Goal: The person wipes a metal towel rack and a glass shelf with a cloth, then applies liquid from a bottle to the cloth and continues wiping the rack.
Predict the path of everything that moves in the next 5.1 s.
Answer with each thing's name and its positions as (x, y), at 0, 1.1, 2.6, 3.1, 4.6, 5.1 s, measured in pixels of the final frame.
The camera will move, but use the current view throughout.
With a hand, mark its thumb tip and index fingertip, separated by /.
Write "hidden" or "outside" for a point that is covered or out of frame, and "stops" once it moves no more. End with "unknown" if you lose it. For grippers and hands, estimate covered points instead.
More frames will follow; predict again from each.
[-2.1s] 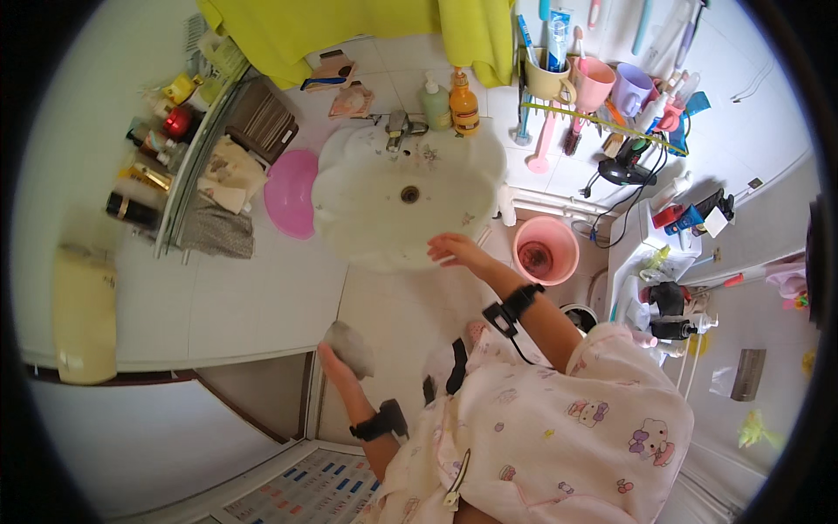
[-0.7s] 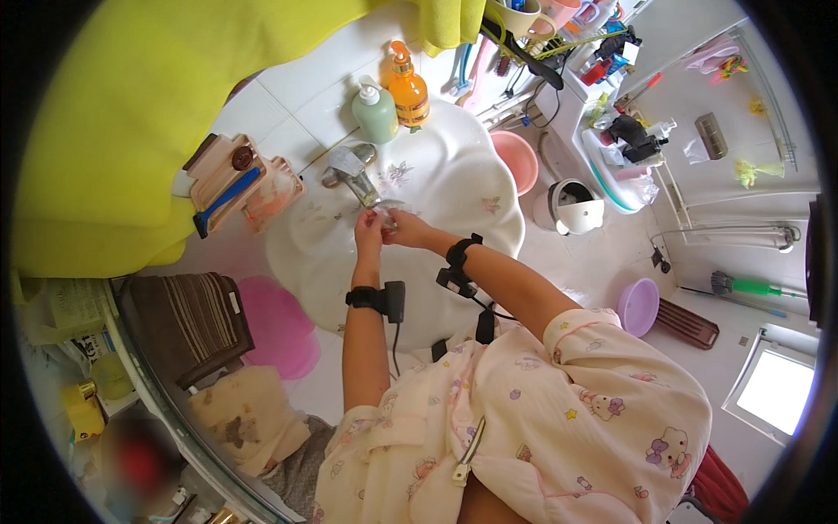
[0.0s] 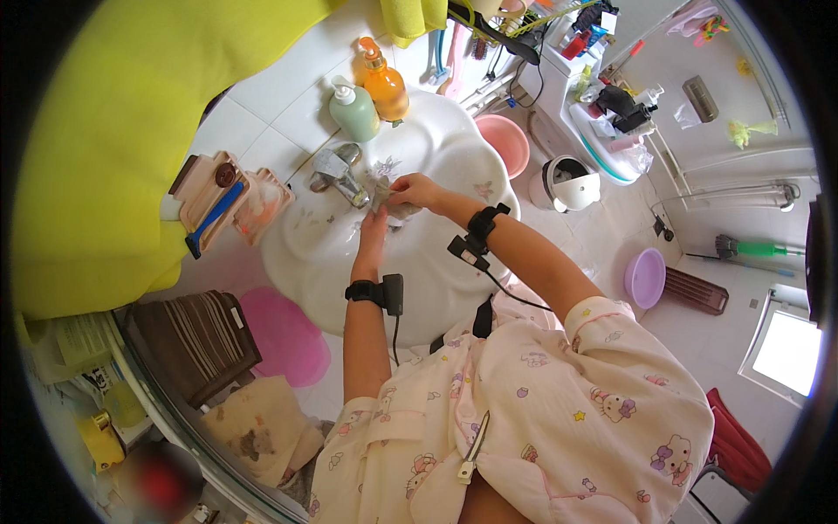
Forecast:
grey cleaning cloth: (390, 203) (386, 238) (395, 223) (385, 240) hidden (410, 244)
left hand: (384, 205)/(388, 206) (367, 230)/(379, 224) (405, 224)/(399, 223) (401, 242)/(396, 253) (399, 248)/(393, 241) (422, 256)/(406, 249)
right hand: (388, 202)/(390, 197) (370, 227)/(375, 228) (403, 201)/(381, 175) (377, 184)/(351, 162) (403, 275)/(415, 261) (419, 254)/(426, 239)

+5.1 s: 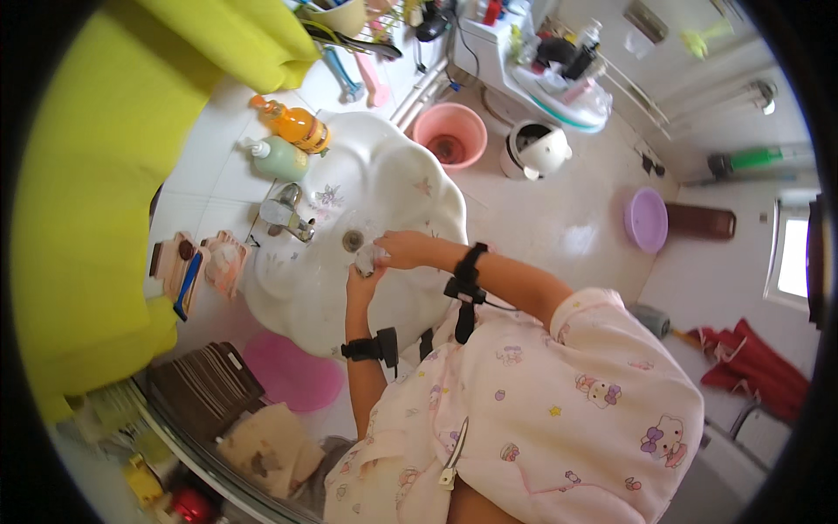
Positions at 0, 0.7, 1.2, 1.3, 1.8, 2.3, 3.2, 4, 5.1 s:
grey cleaning cloth: (371, 258) (605, 194) (639, 165) (634, 152) (572, 96) (541, 109) (542, 109) (642, 55) (643, 53)
tall pink bottle: (576, 90) (576, 90) (576, 90) (576, 90) (576, 90) (576, 90) (592, 55) (655, 51) (656, 54)
left hand: (385, 266)/(372, 263) (608, 176)/(609, 174) (614, 143)/(615, 147) (608, 143)/(610, 147) (560, 88)/(552, 92) (520, 100)/(512, 101) (535, 122)/(532, 115) (641, 41)/(629, 36) (641, 33)/(628, 30)
right hand: (378, 266)/(384, 249) (610, 203)/(610, 174) (654, 164)/(649, 156) (654, 140)/(650, 129) (607, 89)/(604, 78) (583, 112)/(582, 93) (594, 62)/(591, 52) (660, 69)/(644, 41) (664, 71)/(643, 49)

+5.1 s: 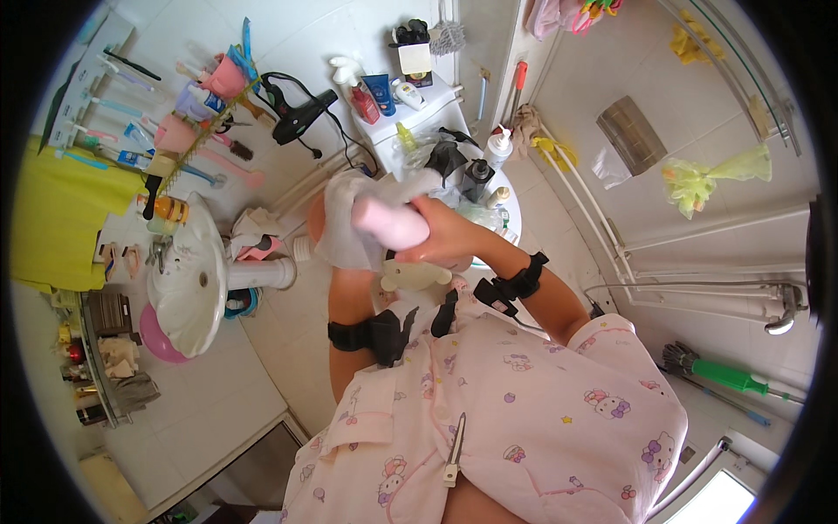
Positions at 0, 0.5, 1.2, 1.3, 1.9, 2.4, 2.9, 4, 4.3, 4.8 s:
grey cleaning cloth: (344, 223) (328, 194) (363, 203) (366, 203) (372, 186) (396, 178) (391, 199) (352, 214) (345, 205) (382, 228)
tall pink bottle: (390, 221) (386, 216) (361, 198) (354, 197) (364, 205) (356, 197) (418, 181) (427, 151) (402, 163) (394, 162)
left hand: (356, 186)/(365, 175) (328, 187)/(326, 179) (380, 192)/(367, 181) (383, 196)/(362, 185) (357, 188)/(345, 178) (360, 196)/(361, 186) (395, 194)/(412, 189) (325, 234)/(328, 201) (372, 202)/(364, 174) (400, 217)/(375, 192)
right hand: (397, 254)/(392, 206) (421, 257)/(416, 207) (393, 255)/(392, 218) (396, 248)/(402, 208) (400, 260)/(398, 218) (403, 244)/(399, 215) (409, 179)/(410, 147) (441, 135)/(427, 127) (400, 168)/(393, 141) (398, 172)/(382, 147)

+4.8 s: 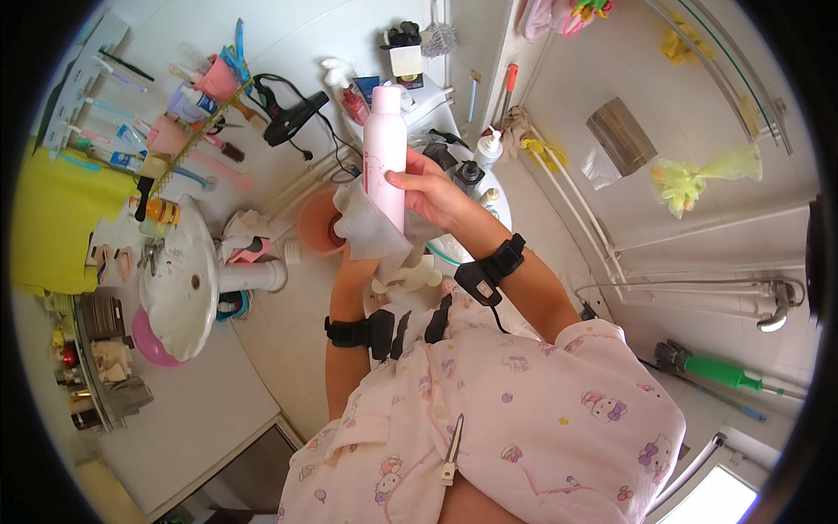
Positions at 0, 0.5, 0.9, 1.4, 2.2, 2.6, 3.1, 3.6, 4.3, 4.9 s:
grey cleaning cloth: (373, 229) (304, 301) (223, 393) (198, 361) (195, 306) (195, 324) (191, 317) stops
tall pink bottle: (385, 164) (297, 237) (195, 357) (172, 342) (186, 286) (195, 287) (184, 281) (190, 278) (178, 289) (176, 297)
left hand: (390, 218)/(366, 194) (312, 284)/(293, 266) (219, 372)/(216, 364) (192, 356)/(194, 349) (202, 310)/(202, 303) (200, 335)/(203, 331) (177, 293)/(185, 291) (182, 270)/(193, 270) (171, 287)/(173, 285) (161, 295)/(175, 292)
right hand: (389, 174)/(373, 149) (334, 193)/(283, 224) (226, 297)/(217, 301) (164, 275)/(164, 287) (176, 272)/(188, 264) (184, 292)/(198, 282) (185, 291)/(192, 273) (189, 286)/(192, 269) (183, 295)/(188, 278) (180, 291)/(184, 283)

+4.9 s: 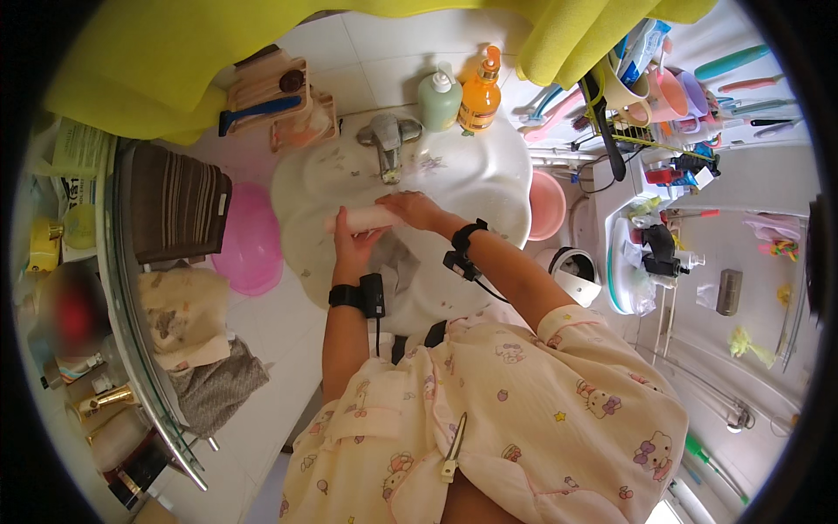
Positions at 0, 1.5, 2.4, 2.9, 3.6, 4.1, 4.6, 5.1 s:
grey cleaning cloth: (393, 265) (393, 265) (393, 265) (402, 270) (380, 233) (438, 280) (432, 272) (435, 279)
tall pink bottle: (365, 219) (358, 237) (551, 261) (589, 313) (589, 288) (568, 255) (555, 254) (545, 252)
left hand: (342, 207)/(359, 208) (349, 242)/(332, 211) (383, 236)/(380, 235) (402, 254)/(393, 242) (356, 203)/(369, 209) (432, 276)/(431, 258) (433, 264)/(422, 259) (433, 247)/(424, 228)
right hand: (386, 216)/(384, 201) (396, 269)/(388, 226) (528, 296)/(535, 259) (569, 341)/(567, 308) (576, 313)/(562, 279) (560, 276)/(543, 248) (549, 275)/(526, 252) (533, 282)/(518, 255)

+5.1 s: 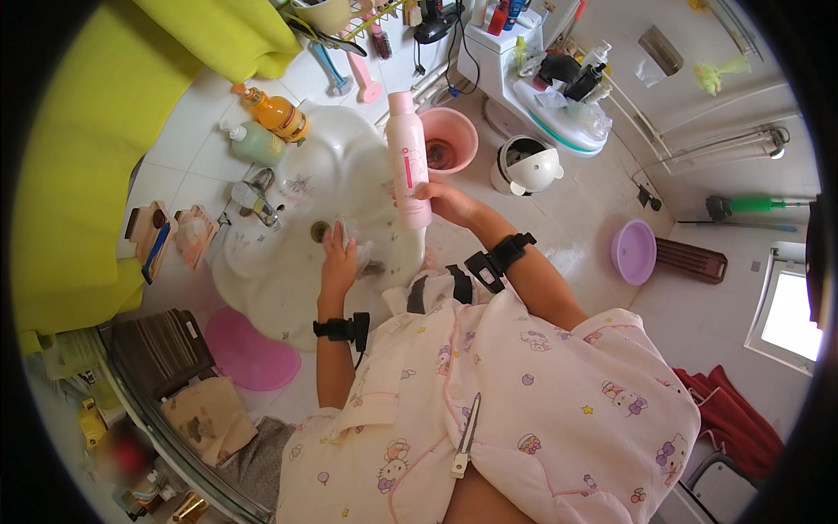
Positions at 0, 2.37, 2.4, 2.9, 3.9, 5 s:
grey cleaning cloth: (363, 259) (393, 241) (392, 241) (405, 231) (544, 214) (667, 251)
tall pink bottle: (409, 160) (395, 140) (395, 142) (415, 132) (610, 179) (687, 212)
left hand: (349, 239)/(338, 232) (345, 210)/(369, 206) (344, 210)/(367, 206) (363, 190)/(383, 179) (495, 166)/(513, 163) (638, 201)/(643, 206)
right hand: (418, 190)/(397, 183) (386, 198)/(376, 162) (386, 199)/(375, 164) (399, 198)/(400, 154) (586, 204)/(582, 172) (677, 229)/(673, 208)

